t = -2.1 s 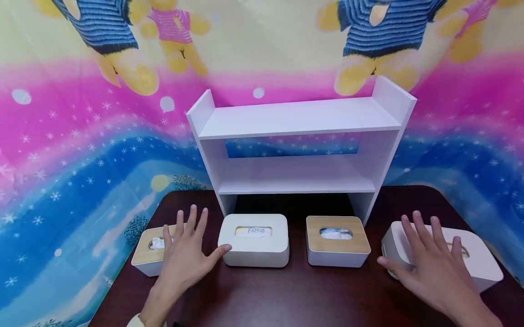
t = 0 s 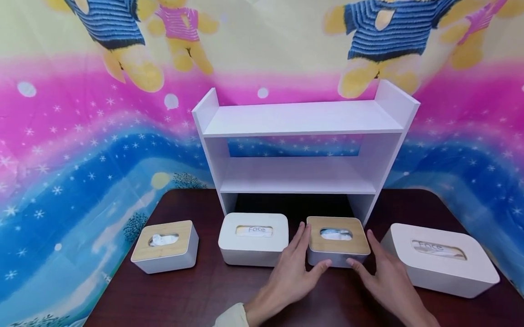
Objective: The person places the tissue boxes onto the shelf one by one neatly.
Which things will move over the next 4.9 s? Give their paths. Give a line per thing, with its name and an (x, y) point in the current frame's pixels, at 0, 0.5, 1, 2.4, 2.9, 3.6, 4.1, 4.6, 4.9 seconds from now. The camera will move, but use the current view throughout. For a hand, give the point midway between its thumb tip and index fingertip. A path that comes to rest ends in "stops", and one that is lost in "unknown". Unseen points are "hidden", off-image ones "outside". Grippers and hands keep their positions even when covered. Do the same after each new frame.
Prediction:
white tissue box with wooden lid: (337, 241) (337, 241) (337, 241) (337, 226) (334, 213) (336, 192) (337, 174) (339, 168) (341, 167)
left hand: (322, 242) (320, 242) (315, 244) (313, 231) (308, 216) (309, 196) (311, 178) (314, 168) (317, 167)
right hand: (362, 246) (364, 246) (366, 248) (369, 231) (366, 215) (372, 194) (374, 174) (373, 167) (376, 163)

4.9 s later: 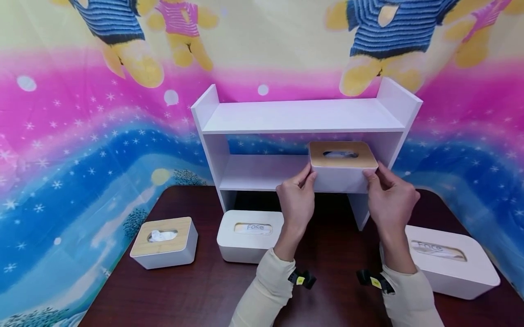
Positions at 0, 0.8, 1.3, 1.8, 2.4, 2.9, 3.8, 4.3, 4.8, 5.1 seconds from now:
left hand: (317, 166) (323, 164) (313, 175) (295, 191) (257, 208) (232, 225) (223, 237) (226, 238) stops
right hand: (377, 162) (379, 160) (377, 167) (334, 193) (324, 216) (307, 228) (286, 238) (285, 240) (288, 238) (291, 237)

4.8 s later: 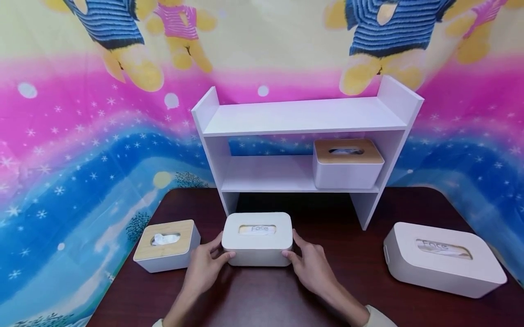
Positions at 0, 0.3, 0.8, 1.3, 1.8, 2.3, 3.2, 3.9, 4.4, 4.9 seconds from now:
cream rounded tissue box: (257, 238) (259, 238) (262, 230) (264, 223) (267, 209) (268, 199) (265, 174) (262, 164) stops
left hand: (232, 242) (233, 241) (232, 233) (233, 224) (234, 212) (231, 201) (233, 172) (232, 162) (232, 160) (232, 166)
right hand: (291, 239) (294, 238) (299, 232) (302, 225) (306, 212) (308, 201) (302, 170) (294, 161) (294, 159) (293, 165)

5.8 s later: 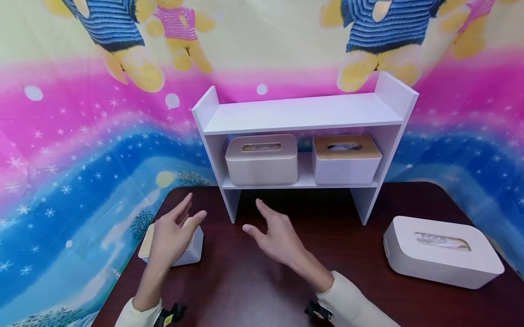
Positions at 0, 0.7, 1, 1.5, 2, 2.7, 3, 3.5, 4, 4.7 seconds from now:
wood-lidded tissue box with protruding tissue: (170, 243) (170, 243) (170, 243) (171, 242) (182, 241) (196, 243) (201, 240) (214, 239) (227, 232) (242, 223)
left hand: (200, 201) (151, 230) (142, 239) (149, 249) (163, 249) (174, 250) (179, 251) (188, 247) (200, 241) (214, 230)
right hand: (252, 212) (226, 230) (218, 237) (197, 248) (204, 244) (219, 238) (225, 237) (238, 238) (253, 233) (269, 227)

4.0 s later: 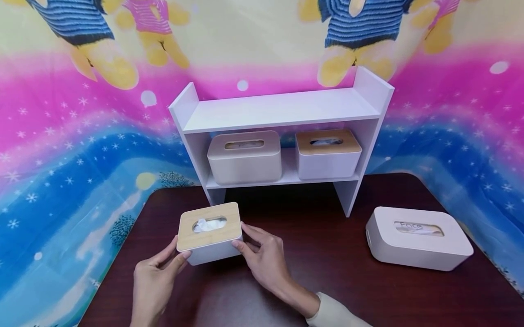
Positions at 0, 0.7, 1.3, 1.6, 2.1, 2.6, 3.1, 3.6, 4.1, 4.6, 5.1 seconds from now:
wood-lidded tissue box with protruding tissue: (210, 233) (224, 223) (225, 203) (221, 188) (215, 167) (211, 145) (208, 120) (214, 96) (219, 93) stops
left hand: (184, 243) (197, 232) (194, 208) (189, 193) (182, 170) (172, 141) (166, 111) (177, 87) (185, 81) stops
right hand: (238, 232) (253, 225) (255, 206) (253, 191) (250, 167) (249, 141) (249, 112) (247, 86) (247, 85) (245, 86) (252, 87)

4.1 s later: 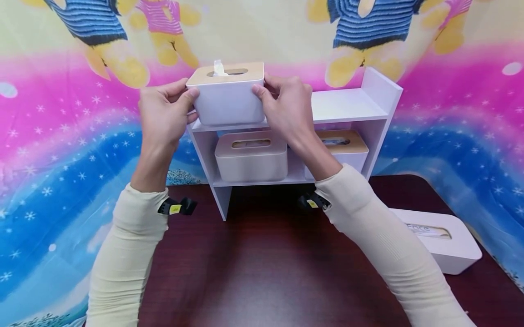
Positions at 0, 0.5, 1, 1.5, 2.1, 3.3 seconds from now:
left hand: (196, 81) (196, 82) (193, 82) (197, 107) (233, 176) (274, 206)
right hand: (256, 85) (254, 86) (261, 87) (275, 114) (294, 182) (349, 203)

